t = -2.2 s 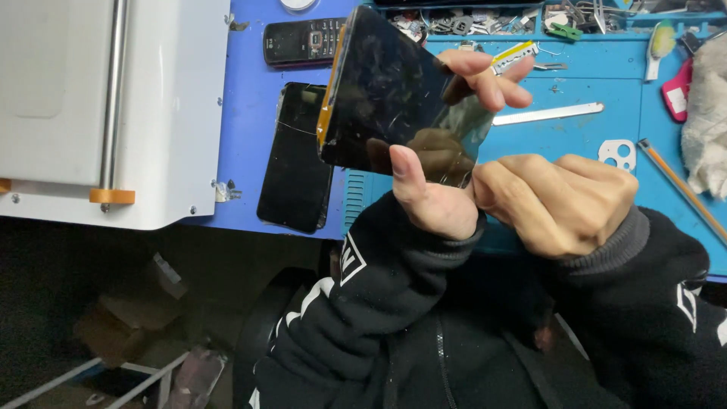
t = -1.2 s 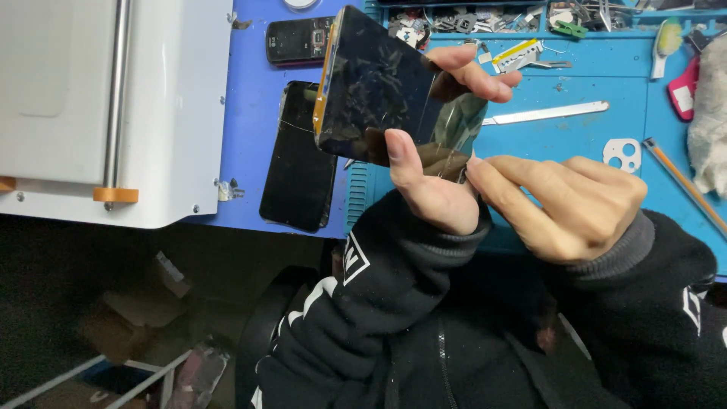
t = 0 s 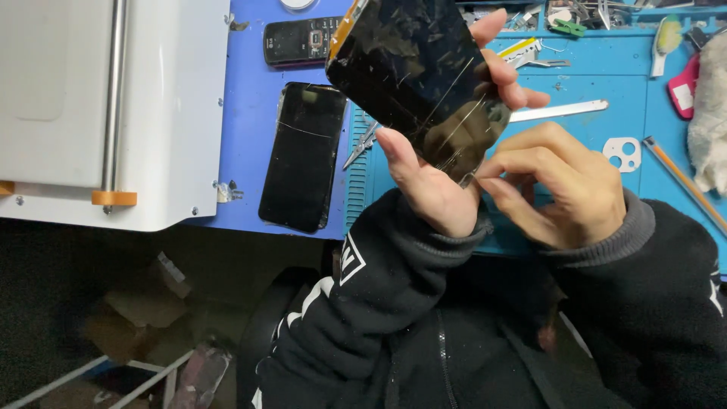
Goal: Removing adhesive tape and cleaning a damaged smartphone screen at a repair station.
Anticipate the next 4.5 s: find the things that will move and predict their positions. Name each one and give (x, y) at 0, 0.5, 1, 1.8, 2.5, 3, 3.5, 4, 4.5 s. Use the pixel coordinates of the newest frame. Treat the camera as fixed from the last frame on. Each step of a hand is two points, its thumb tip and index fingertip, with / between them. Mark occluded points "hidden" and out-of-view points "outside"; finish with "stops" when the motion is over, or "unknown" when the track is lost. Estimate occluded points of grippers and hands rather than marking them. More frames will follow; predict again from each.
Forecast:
black smartphone screen panel with orange flex edge: (418, 84) (439, 77) (418, 80) (407, 87) (413, 86) (409, 98) (404, 101) (414, 99) (415, 91)
left hand: (362, 138)/(482, 64) (389, 133)/(506, 83) (368, 125)/(472, 59) (338, 134)/(476, 63) (336, 149)/(466, 62) (329, 159)/(472, 71) (321, 151)/(456, 68) (325, 155)/(474, 75) (318, 136)/(466, 59)
right hand: (486, 180)/(492, 167) (483, 176)/(488, 159) (478, 181)/(490, 182) (484, 188)/(499, 174) (487, 178)/(484, 159) (473, 180)/(491, 171) (476, 193)/(489, 181) (477, 222)/(501, 188) (479, 186)/(492, 190)

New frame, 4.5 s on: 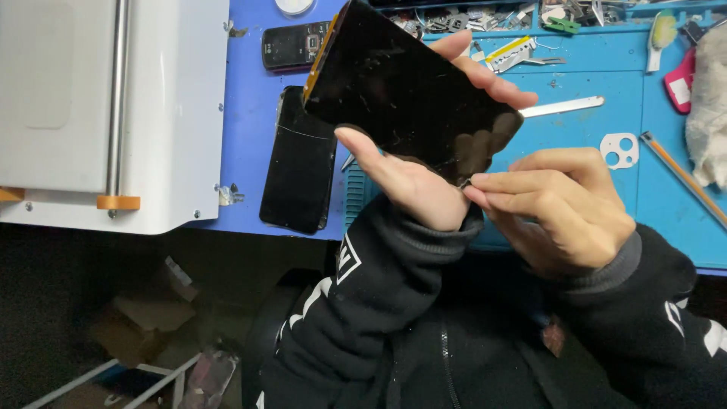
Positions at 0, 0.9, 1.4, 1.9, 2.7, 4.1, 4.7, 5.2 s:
black smartphone screen panel with orange flex edge: (409, 93) (406, 101) (437, 113) (444, 88) (436, 61) (408, 82) (404, 94) (384, 92)
left hand: (313, 139)/(460, 60) (313, 148)/(463, 79) (364, 197)/(491, 104) (367, 149)/(507, 43) (353, 81)/(488, 33) (327, 136)/(465, 50) (319, 151)/(459, 64) (300, 138)/(430, 38)
right hand: (475, 188)/(487, 192) (480, 196)/(512, 170) (485, 193)/(491, 170) (480, 188)/(488, 168) (484, 173)/(498, 163) (480, 204)/(478, 174) (481, 205)/(478, 190) (482, 234)/(475, 213)

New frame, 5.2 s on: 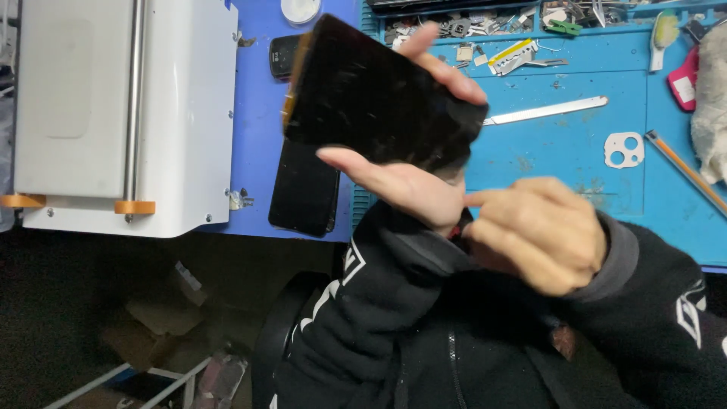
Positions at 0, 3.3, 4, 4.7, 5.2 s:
black smartphone screen panel with orange flex edge: (384, 100) (438, 107) (412, 96) (417, 92) (423, 99)
left hand: (304, 147)/(427, 48) (353, 144)/(475, 56) (371, 121)/(448, 56) (373, 113)/(456, 62) (361, 106)/(453, 60)
right hand: (485, 237)/(477, 215) (637, 252)/(607, 238) (480, 174)/(477, 200) (486, 176)/(480, 200) (484, 180)/(474, 207)

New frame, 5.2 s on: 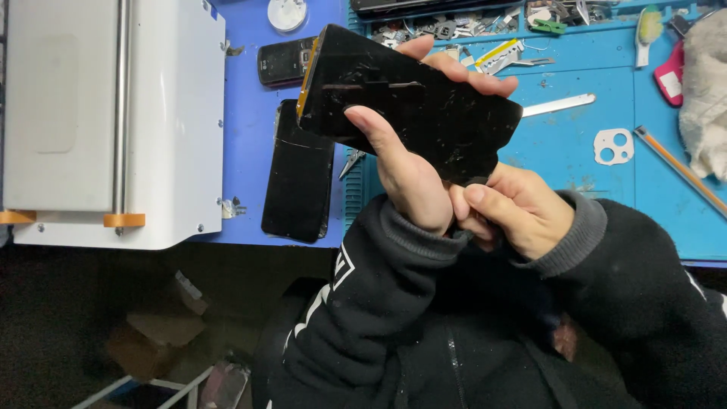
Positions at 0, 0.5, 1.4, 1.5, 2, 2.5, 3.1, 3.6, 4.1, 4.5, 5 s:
black smartphone screen panel with orange flex edge: (407, 107) (408, 104) (412, 102) (410, 102) (408, 104) (390, 110) (391, 106) (388, 109) (387, 108) (392, 107) (385, 108)
left hand: (342, 117)/(434, 67) (349, 119)/(442, 65) (357, 121)/(449, 69) (361, 125)/(451, 74) (353, 110)/(443, 69) (347, 107)/(414, 63) (343, 112)/(416, 65) (344, 115)/(413, 62) (339, 104)/(408, 57) (352, 111)/(424, 70) (343, 105)/(408, 61)
right hand: (472, 187)/(464, 214) (472, 191)/(468, 214) (483, 186)/(468, 219) (472, 187)/(468, 215) (480, 191)/(467, 213) (470, 187)/(459, 199) (469, 182)/(460, 191) (489, 174)/(466, 189) (474, 178)/(455, 198) (469, 183)/(462, 195) (482, 171)/(465, 186)

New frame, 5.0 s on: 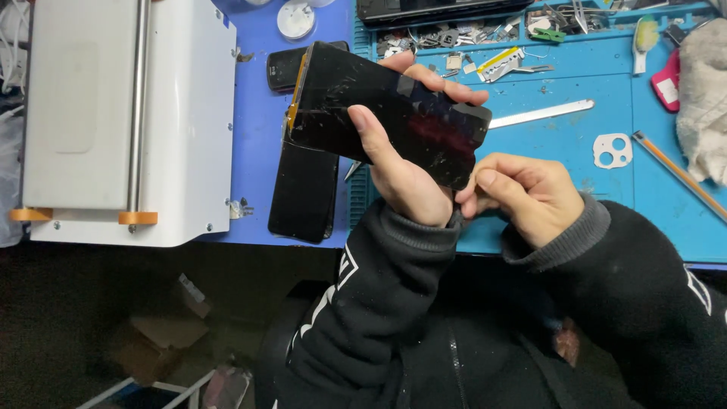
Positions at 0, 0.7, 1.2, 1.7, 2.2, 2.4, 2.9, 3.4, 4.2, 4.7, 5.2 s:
black smartphone screen panel with orange flex edge: (389, 116) (390, 117) (387, 115) (397, 116) (416, 87) (429, 95) (461, 116) (437, 126) (418, 120) (428, 126) (421, 128)
left hand: (348, 114)/(410, 71) (349, 111)/(412, 69) (352, 107)/(407, 66) (349, 110)/(416, 74) (375, 79)/(454, 58) unknown
right hand: (483, 177)/(467, 192) (473, 179)/(463, 185) (483, 169)/(476, 174) (541, 156)/(541, 201) (702, 312)/(694, 318) (725, 329)/(725, 317) (692, 366)/(693, 368) (623, 243)/(598, 226) (474, 180)/(465, 174) (472, 177)/(467, 184) (473, 186)/(470, 183)

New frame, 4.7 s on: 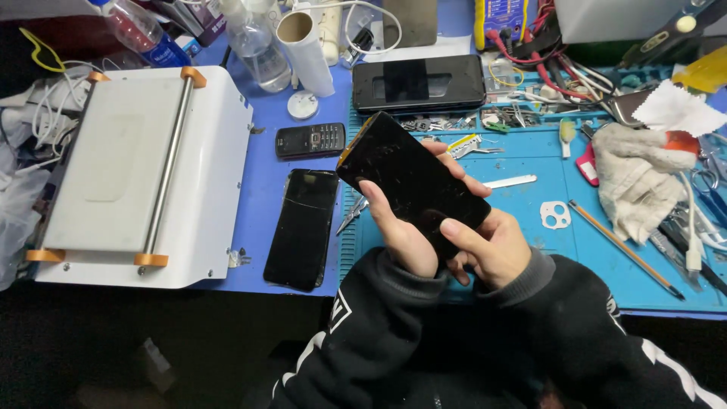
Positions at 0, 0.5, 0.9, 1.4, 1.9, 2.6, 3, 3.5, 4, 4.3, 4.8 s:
left hand: (354, 188)/(440, 154) (351, 180)/(431, 151) (350, 179)/(427, 159) (354, 189)/(429, 171) (348, 190)/(425, 167) (359, 189)/(435, 170) (354, 184)/(433, 170) (341, 192)/(430, 171) (335, 190)/(425, 168) (336, 187)/(424, 167) (332, 196)/(419, 170)

